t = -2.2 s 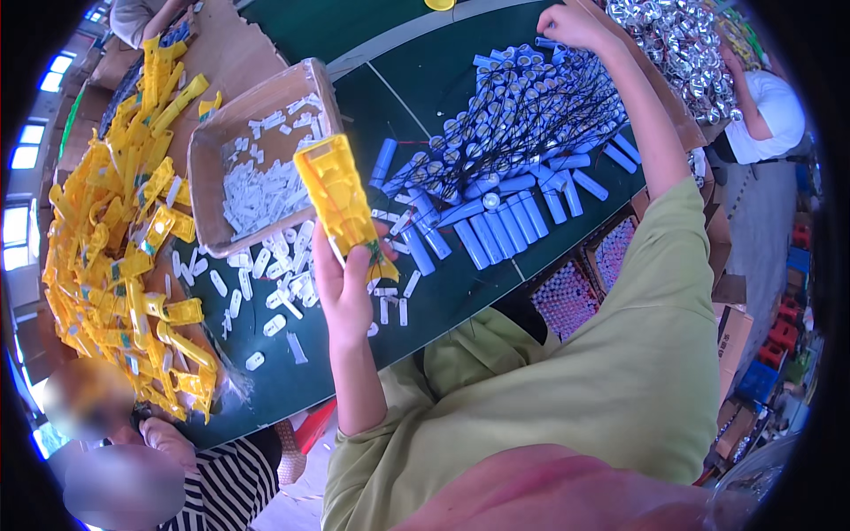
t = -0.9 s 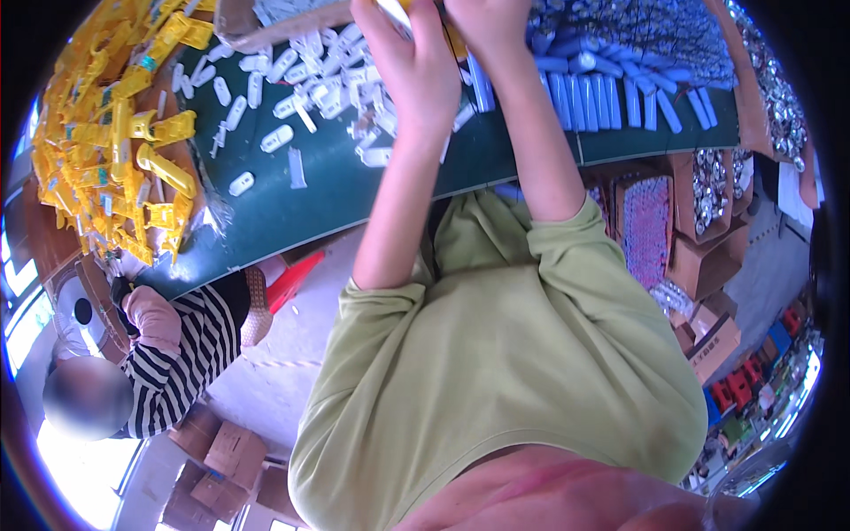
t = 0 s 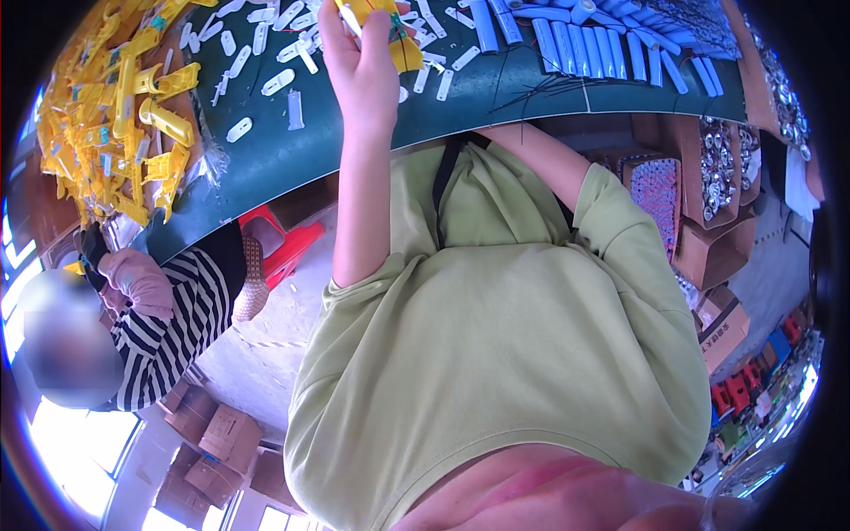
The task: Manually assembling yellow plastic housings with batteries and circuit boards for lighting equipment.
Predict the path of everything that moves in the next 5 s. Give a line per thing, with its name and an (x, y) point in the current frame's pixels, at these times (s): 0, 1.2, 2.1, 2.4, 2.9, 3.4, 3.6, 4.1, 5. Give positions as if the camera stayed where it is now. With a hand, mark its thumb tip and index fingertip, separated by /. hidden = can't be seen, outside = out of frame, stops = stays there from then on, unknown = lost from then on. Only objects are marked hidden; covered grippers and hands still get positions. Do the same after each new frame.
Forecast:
yellow plastic housing with circuit board: (382, 24) (450, 5) (400, 16) (303, 34) (330, 30) (356, 21) (377, 18) (363, 16) (385, 12)
blue cylindrical battery with wires: hidden outside (400, 1) (297, 23) (329, 22) (367, 34) (388, 33) (373, 27) (394, 13)
left hand: (377, 17)/outside (457, 55)/outside (399, 36)/(372, 0) (296, 48)/(290, 26) (316, 42)/(303, 20) (339, 59)/(295, 20) (358, 65)/(315, 19) (348, 62)/(309, 19) (373, 48)/(350, 8)
right hand: (448, 127)/(443, 116) outside outside outside outside outside outside outside outside

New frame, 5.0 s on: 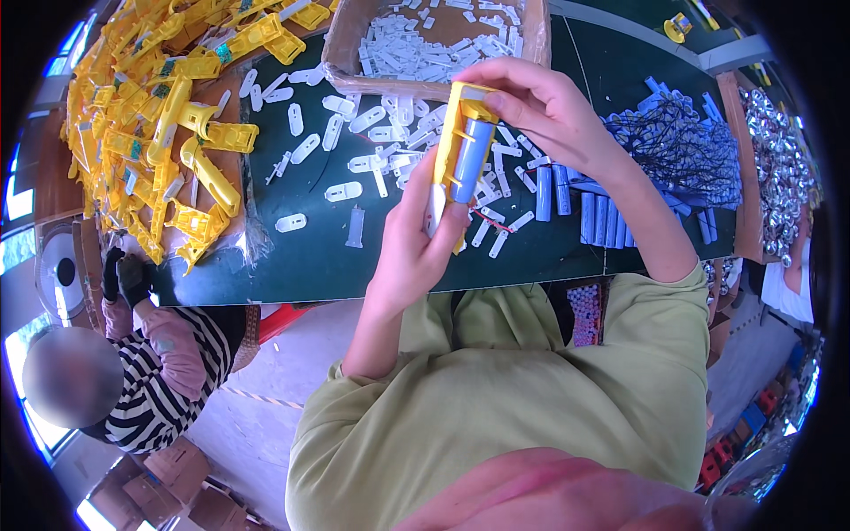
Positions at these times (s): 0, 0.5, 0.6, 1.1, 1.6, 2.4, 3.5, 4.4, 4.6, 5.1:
yellow plastic housing with circuit board: (464, 157) outside (594, 4) outside stops
blue cylindrical battery with wires: (471, 161) outside outside outside outside outside hidden hidden hidden hidden
yellow plastic housing with circuit board: hidden outside outside outside outside (548, 90) (563, 193) (509, 150) (526, 133) (488, 96)
left hand: (455, 207)/(441, 152) (277, 80)/(292, 38) (271, 70)/(299, 35) outside outside (524, 155)/(521, 131) (526, 213)/(579, 233) (474, 168)/(513, 156) (503, 179)/(515, 130) (470, 128)/(489, 98)
right hand: (484, 97)/(471, 76) outside outside outside (627, 43)/(423, 96) (645, 122)/(587, 136) (575, 148)/(566, 120) (624, 176)/(582, 116) (542, 160)/(558, 148) (510, 147)/(527, 154)

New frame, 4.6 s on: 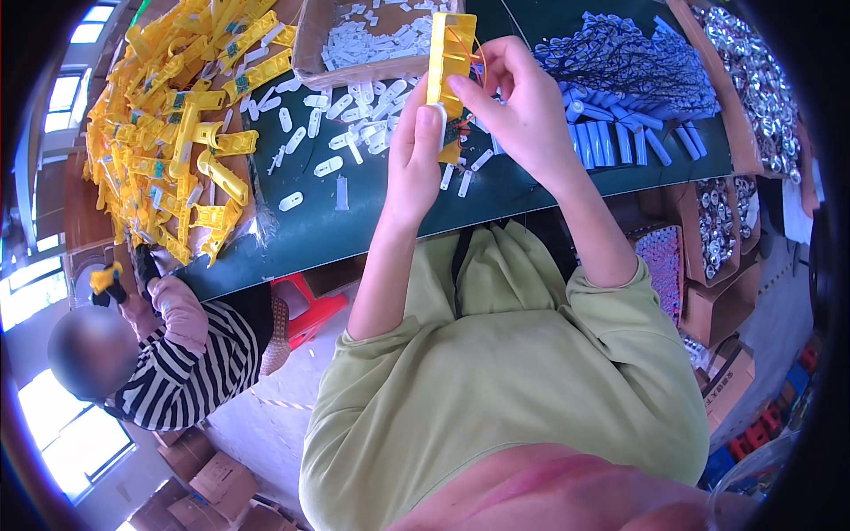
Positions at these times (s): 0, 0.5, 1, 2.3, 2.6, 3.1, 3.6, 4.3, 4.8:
yellow plastic housing with circuit board: (450, 73) (417, 55) (405, 44) (444, 55) (477, 69) (456, 75) (432, 83) (417, 81) (409, 87)
blue cylindrical battery with wires: hidden hidden hidden (627, 4) (506, 63) (465, 72) (438, 70) (422, 67) (408, 66)
left hand: (424, 105)/(440, 73) (399, 79)/(418, 57) (424, 72)/(413, 49) (455, 92)/(448, 63) (495, 109)/(479, 71) (478, 114)/(460, 78) (444, 106)/(431, 80) (436, 102)/(423, 78) (417, 98)/(416, 79)
right hand: (457, 84)/(476, 74) (436, 85)/(450, 86) (529, 33)/(525, 29) outside (518, 36)/(498, 19) (469, 57)/(464, 40) (433, 54)/(434, 44) (416, 45)/(420, 39) (417, 36)/(417, 26)

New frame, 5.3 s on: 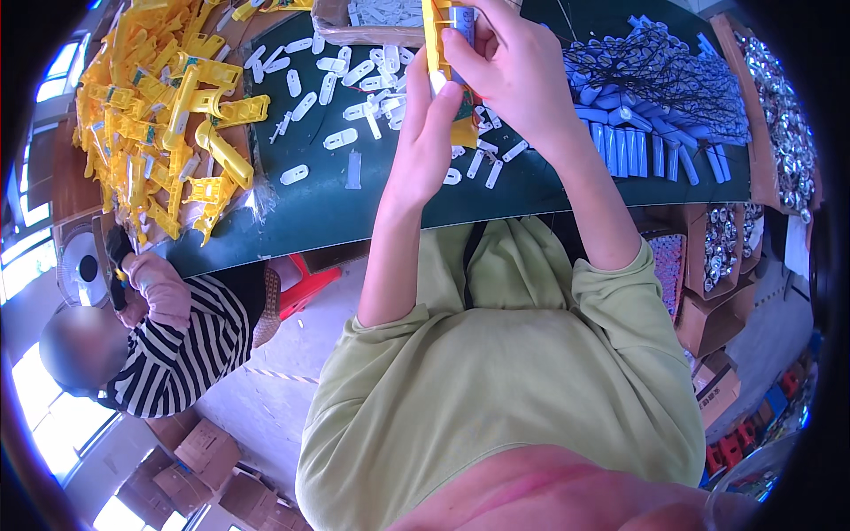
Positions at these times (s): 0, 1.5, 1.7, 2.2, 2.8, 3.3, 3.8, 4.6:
yellow plastic housing with circuit board: (448, 60) (452, 55) (449, 60) (442, 63) (411, 46) (427, 49) (451, 59) (424, 59)
blue cylindrical battery with wires: (461, 40) (469, 52) (461, 51) (450, 54) (454, 113) (469, 102) (465, 47) (425, 45)
left hand: (442, 78)/(444, 48) (466, 92)/(449, 46) (463, 93)/(446, 54) (454, 88)/(447, 61) (396, 68)/(408, 39) (441, 69)/(435, 44) (466, 89)/(453, 48) (433, 76)/(433, 53)
right hand: (448, 29)/outside (460, 17)/(469, 12) (454, 19)/(463, 20) (447, 24)/(445, 19) (432, 91)/(440, 77) (448, 95)/(462, 93) (455, 11)/(463, 11) (420, 16)/outside

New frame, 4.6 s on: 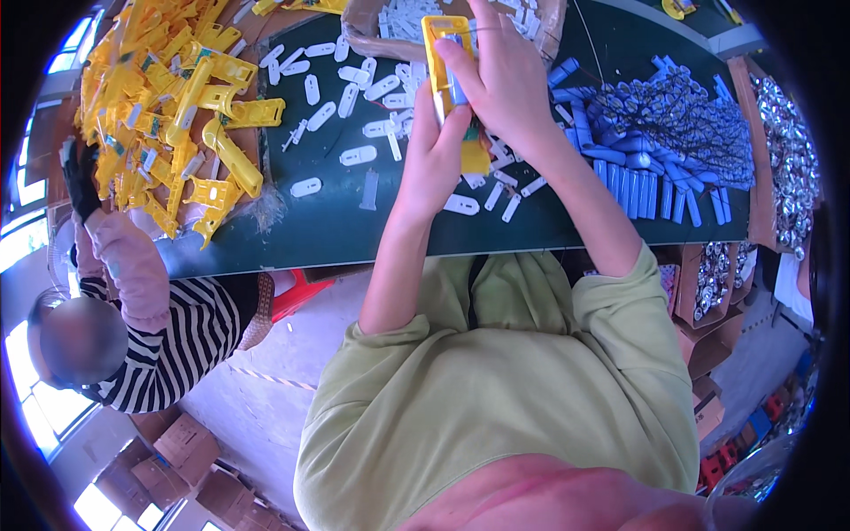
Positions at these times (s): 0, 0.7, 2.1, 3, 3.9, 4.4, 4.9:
yellow plastic housing with circuit board: (454, 86) (385, 111) (439, 101) (459, 105) (466, 112) (543, 12) outside
blue cylindrical battery with wires: (457, 72) (380, 96) (445, 103) (465, 99) (472, 105) outside outside
small white plastic clip: hidden hidden (474, 16) (452, 28) (454, 41) hidden hidden
left hand: (462, 105)/(463, 80) (378, 122)/(384, 98) (432, 141)/(418, 90) (454, 146)/(444, 100) (466, 144)/(449, 102) (435, 90)/(420, 41) (289, 21)/outside
right hand: (456, 40)/outside (434, 6)/outside (484, 20)/(464, 22) (470, 30)/(472, 25) (462, 44)/(462, 37) outside outside

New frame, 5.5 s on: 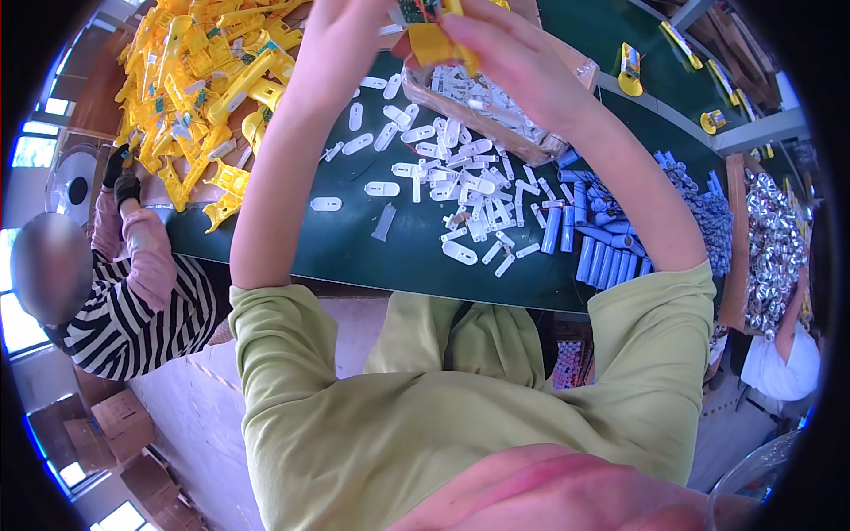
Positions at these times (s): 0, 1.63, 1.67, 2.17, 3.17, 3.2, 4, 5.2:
yellow plastic housing with circuit board: (438, 24) (593, 175) (602, 188) (624, 236) (561, 153) (561, 153) (538, 131) (567, 157)
left hand: outside (560, 213)/(543, 196) (563, 221)/(547, 204) (575, 226)/(578, 195) (522, 172)/(527, 140) (522, 167)/(529, 136) (519, 166)/(513, 124) (556, 193)/(555, 146)
right hand: (450, 21)/(415, 5) (667, 138)/(647, 110) (664, 135)/(641, 108) (696, 187)/(628, 143) (540, 190)/(553, 195) (537, 190)/(551, 195) (682, 170)/(678, 161) (594, 147)/(595, 134)

